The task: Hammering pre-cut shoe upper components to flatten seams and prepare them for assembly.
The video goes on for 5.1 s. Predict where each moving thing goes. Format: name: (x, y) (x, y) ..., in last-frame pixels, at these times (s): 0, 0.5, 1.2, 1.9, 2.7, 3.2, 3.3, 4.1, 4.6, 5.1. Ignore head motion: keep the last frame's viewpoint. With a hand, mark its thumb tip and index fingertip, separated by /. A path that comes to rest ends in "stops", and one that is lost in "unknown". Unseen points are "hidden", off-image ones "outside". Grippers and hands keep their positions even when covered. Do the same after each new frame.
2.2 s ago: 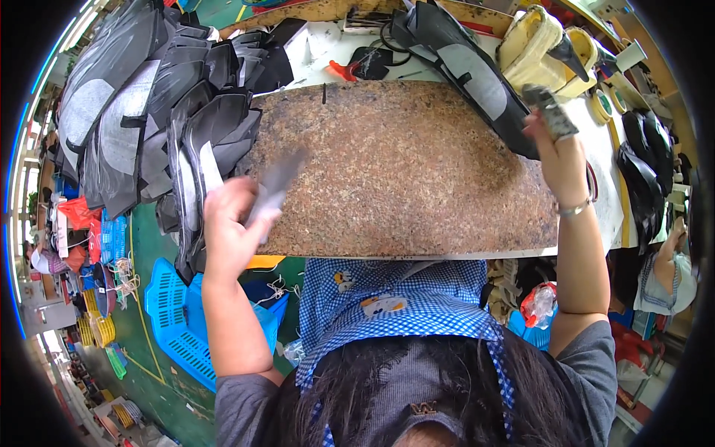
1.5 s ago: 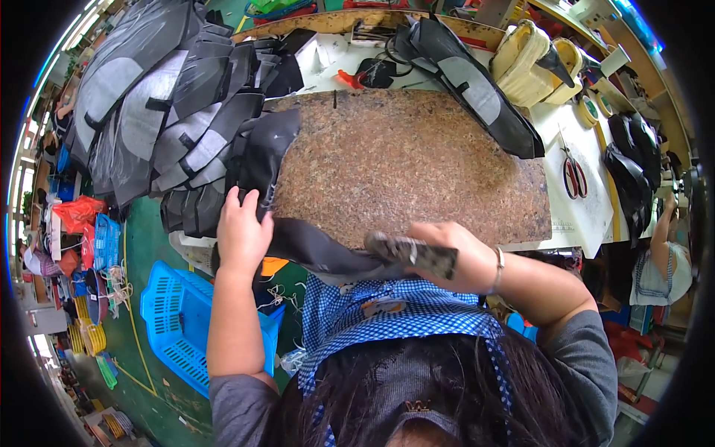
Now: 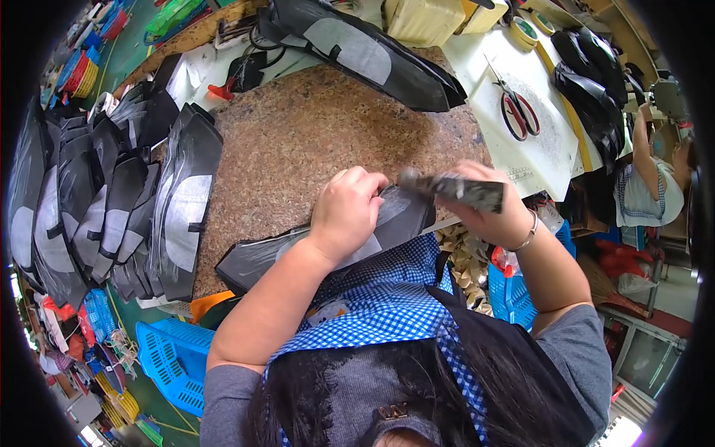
metal hammer with wooden handle: (456, 192) (421, 177) (423, 200) (406, 193) (407, 210) (391, 223) (399, 194) (332, 222) (323, 243) (378, 216)
black shoe upper with grey patch: (335, 237) (337, 238) (335, 243) (346, 243) (359, 233) (353, 243) (355, 244) (328, 267) (326, 271) (361, 237)
left hand: (381, 200)/(382, 188) (385, 207)/(392, 196) (379, 219)/(379, 207) (360, 227)/(363, 217) (353, 224)/(358, 208) (346, 239)/(345, 222) (347, 245)/(345, 231) (305, 266)/(302, 255) (292, 264)/(293, 260) (314, 249)/(313, 237)
right hand: (438, 203)/(443, 182) (421, 194)/(437, 181) (419, 203)/(432, 190) (404, 208)/(417, 195) (410, 215)/(414, 196) (396, 226)/(402, 212) (393, 218)/(402, 204) (343, 246)/(348, 230) (328, 253)/(337, 235) (366, 234)/(369, 215)

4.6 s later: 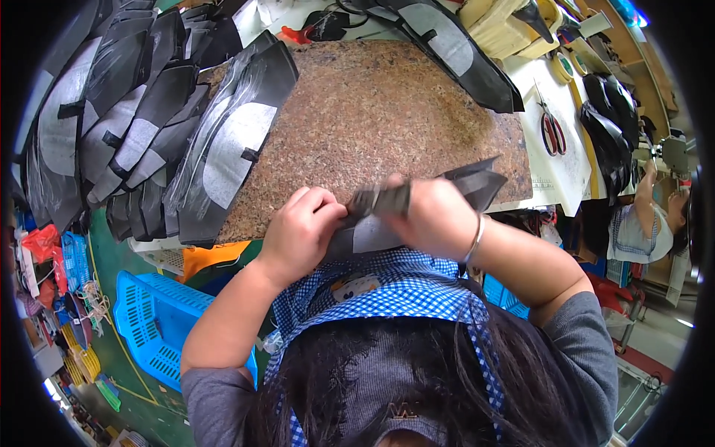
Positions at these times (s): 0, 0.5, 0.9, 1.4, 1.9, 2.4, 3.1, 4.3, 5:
metal hammer with wooden handle: (385, 201) (443, 185) (413, 196) (394, 197) (388, 184) (495, 126) (386, 79) (490, 156) (498, 173)
black shoe upper with grey patch: (380, 231) (421, 203) (419, 198) (422, 198) (423, 197) (386, 112) (452, 34) stops
black shoe upper with grey patch: (238, 143) (238, 143) (238, 143) (238, 143) (238, 143) (242, 135) (278, 136) (382, 200) (379, 200)
black shoe upper with grey patch: hidden hidden hidden hidden hidden hidden (208, 150) (282, 121) (282, 121)
left hand: (342, 220)/(345, 215) (368, 208)/(371, 195) (359, 213)/(360, 202) (358, 214)/(346, 202) (349, 225)/(336, 226) (243, 145)/(212, 140) (290, 186)/(274, 155) (437, 190)/(442, 178) (438, 179)/(439, 167)
right hand: (388, 212)/(402, 196) (429, 200)/(436, 182) (411, 211)/(419, 193) (399, 208)/(408, 190) (402, 188)/(410, 177) (474, 126)/(485, 114) (368, 102)/(373, 103) (462, 181)/(469, 176) (477, 193)/(486, 172)

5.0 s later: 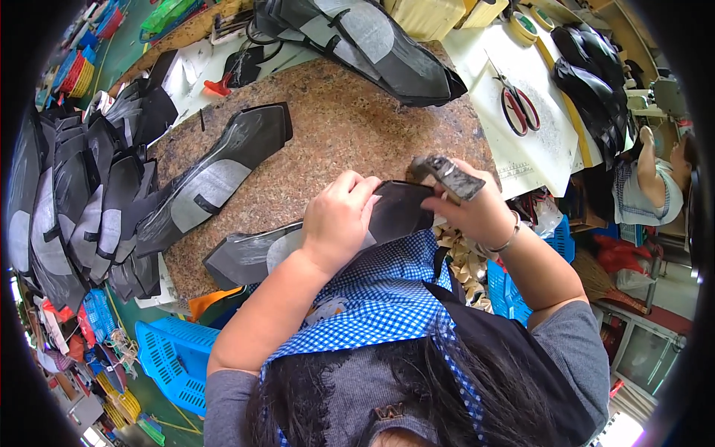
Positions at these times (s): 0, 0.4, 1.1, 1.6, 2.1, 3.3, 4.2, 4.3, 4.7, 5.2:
metal hammer with wooden handle: (449, 179) (441, 195) (420, 180) (398, 217) (446, 158) (383, 214) (328, 219) (320, 258) (314, 230) (363, 218)
black shoe upper with grey patch: (324, 235) (324, 235) (323, 237) (323, 244) (338, 230) (342, 239) (315, 264) (314, 266) (307, 268) (335, 242)
left hand: (379, 202)/(379, 188) (376, 199)/(380, 182) (371, 210)/(373, 198) (356, 225)/(358, 214) (363, 210)/(366, 201) (337, 232)/(334, 219) (298, 264)/(298, 254) (294, 265)/(294, 256) (288, 258)/(289, 253) (306, 252)/(304, 239)
right hand: (427, 207)/(435, 181) (430, 210)/(438, 188) (418, 201)/(430, 187) (402, 215)/(412, 199) (408, 184)/(432, 173) (388, 219)/(395, 203) (336, 239)/(342, 224) (328, 258)/(331, 244) (322, 242)/(332, 226) (363, 232)/(365, 214)

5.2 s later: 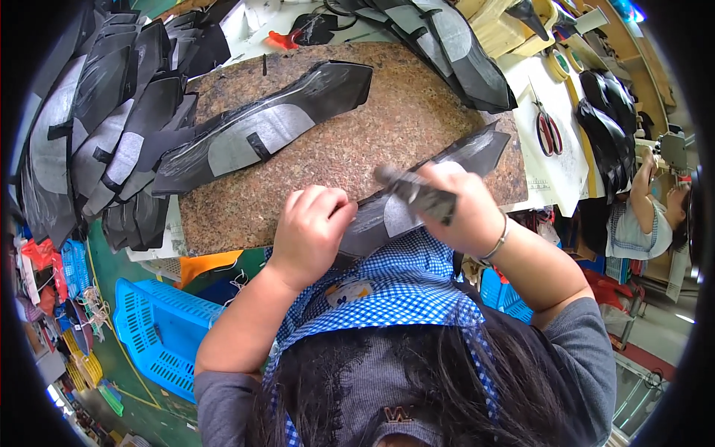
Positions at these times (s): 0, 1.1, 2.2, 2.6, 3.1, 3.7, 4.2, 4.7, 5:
metal hammer with wooden handle: (420, 194) (378, 198) (520, 55) (544, 60) (457, 181) (441, 159) (438, 158) (411, 199) (410, 182)
black shoe upper with grey patch: (404, 208) (408, 202) (461, 21) (480, 40) stops
black shoe upper with grey patch: (261, 133) (261, 133) (260, 143) (348, 214) (347, 210) (345, 211) (343, 214) (349, 219) (348, 224)
left hand: (352, 221)/(354, 206) (343, 239)/(340, 225) (255, 137)/(243, 122) (342, 203)/(340, 181) (400, 181)/(403, 162) (402, 182)/(410, 168) (381, 195)/(386, 183) (365, 206)/(367, 190) (365, 218)/(372, 204)
right hand: (417, 208)/(424, 191) (382, 215)/(388, 192) (483, 45)/(496, 53) (520, 50)/(527, 53) (451, 194)/(459, 179) (437, 176)/(454, 165) (438, 174)/(453, 161) (416, 204)/(430, 188) (408, 199)/(425, 183)

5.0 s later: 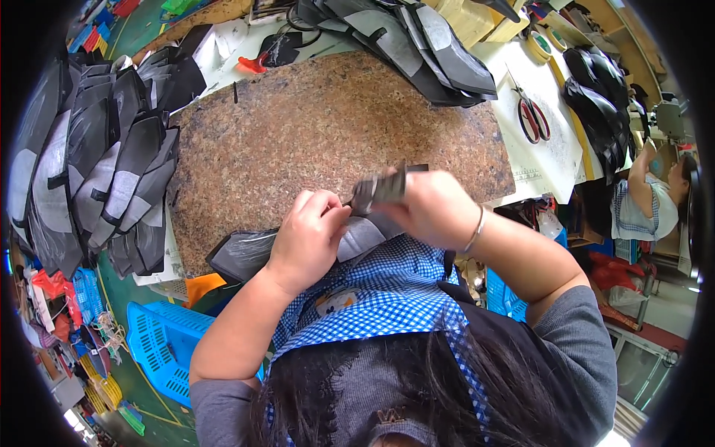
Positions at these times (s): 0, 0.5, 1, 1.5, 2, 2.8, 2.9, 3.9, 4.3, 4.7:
metal hammer with wooden handle: (382, 191) (427, 160) (406, 194) (366, 196) (343, 217) (398, 196) (391, 208) (365, 210) (344, 203) (341, 241)
black shoe upper with grey patch: (330, 237) (363, 219) (363, 224) (351, 239) (343, 249) (384, 210) (384, 213) (379, 208) (380, 213) (383, 204)
left hand: (344, 230)/(349, 216) (363, 213)/(360, 195) (347, 231)/(348, 214) (322, 246)/(323, 233) (304, 242)/(302, 238) (340, 235)/(343, 212) (340, 237)/(343, 213) (330, 241)/(324, 229) (329, 238)/(315, 228) (324, 254)/(320, 242)
right hand: (382, 208)/(398, 189) (409, 187)/(424, 171) (402, 208)/(403, 191) (369, 215)/(377, 198) (347, 235)/(359, 219) (392, 203)/(400, 180) (391, 211)/(396, 189) (368, 225)/(371, 202) (357, 222)/(362, 201) (362, 237)/(356, 221)

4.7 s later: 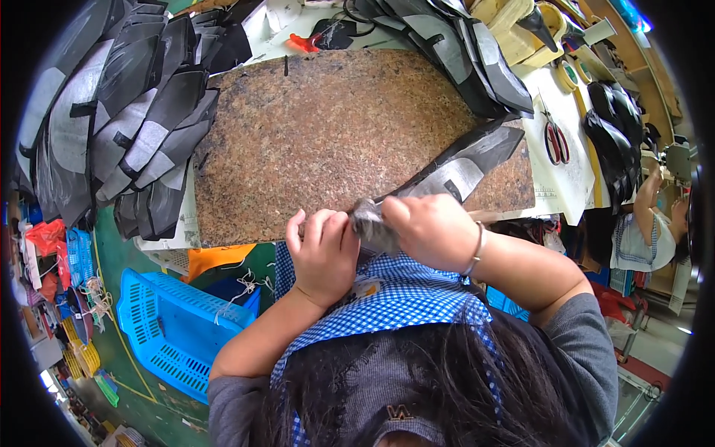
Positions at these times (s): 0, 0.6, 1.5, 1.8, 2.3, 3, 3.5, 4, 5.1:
metal hammer with wooden handle: (377, 227) (522, 140) (514, 114) (482, 144) (461, 152) (341, 82) (245, 98) (489, 171) (480, 157)
black shoe upper with grey patch: (425, 196) (410, 110) (457, 34) stops
bunch of black and grey shoe uppers: hidden hidden (71, 50) hidden (248, 117) (235, 114) (231, 120) (242, 111) (242, 111)
black shoe upper with grey patch: hidden hidden hidden hidden (279, 152) (280, 135) (321, 218) (375, 213) (390, 217)
left hand: (354, 239)/(352, 226) (232, 177)/(197, 158) unknown
right hand: (397, 226)/(395, 209) (498, 122)/(506, 115) (490, 125)/(496, 105) (458, 160)/(467, 138) (441, 168)/(449, 149) (328, 110)/(337, 97) (253, 115)/(257, 107) (458, 200)/(464, 171) (473, 181)/(481, 168)

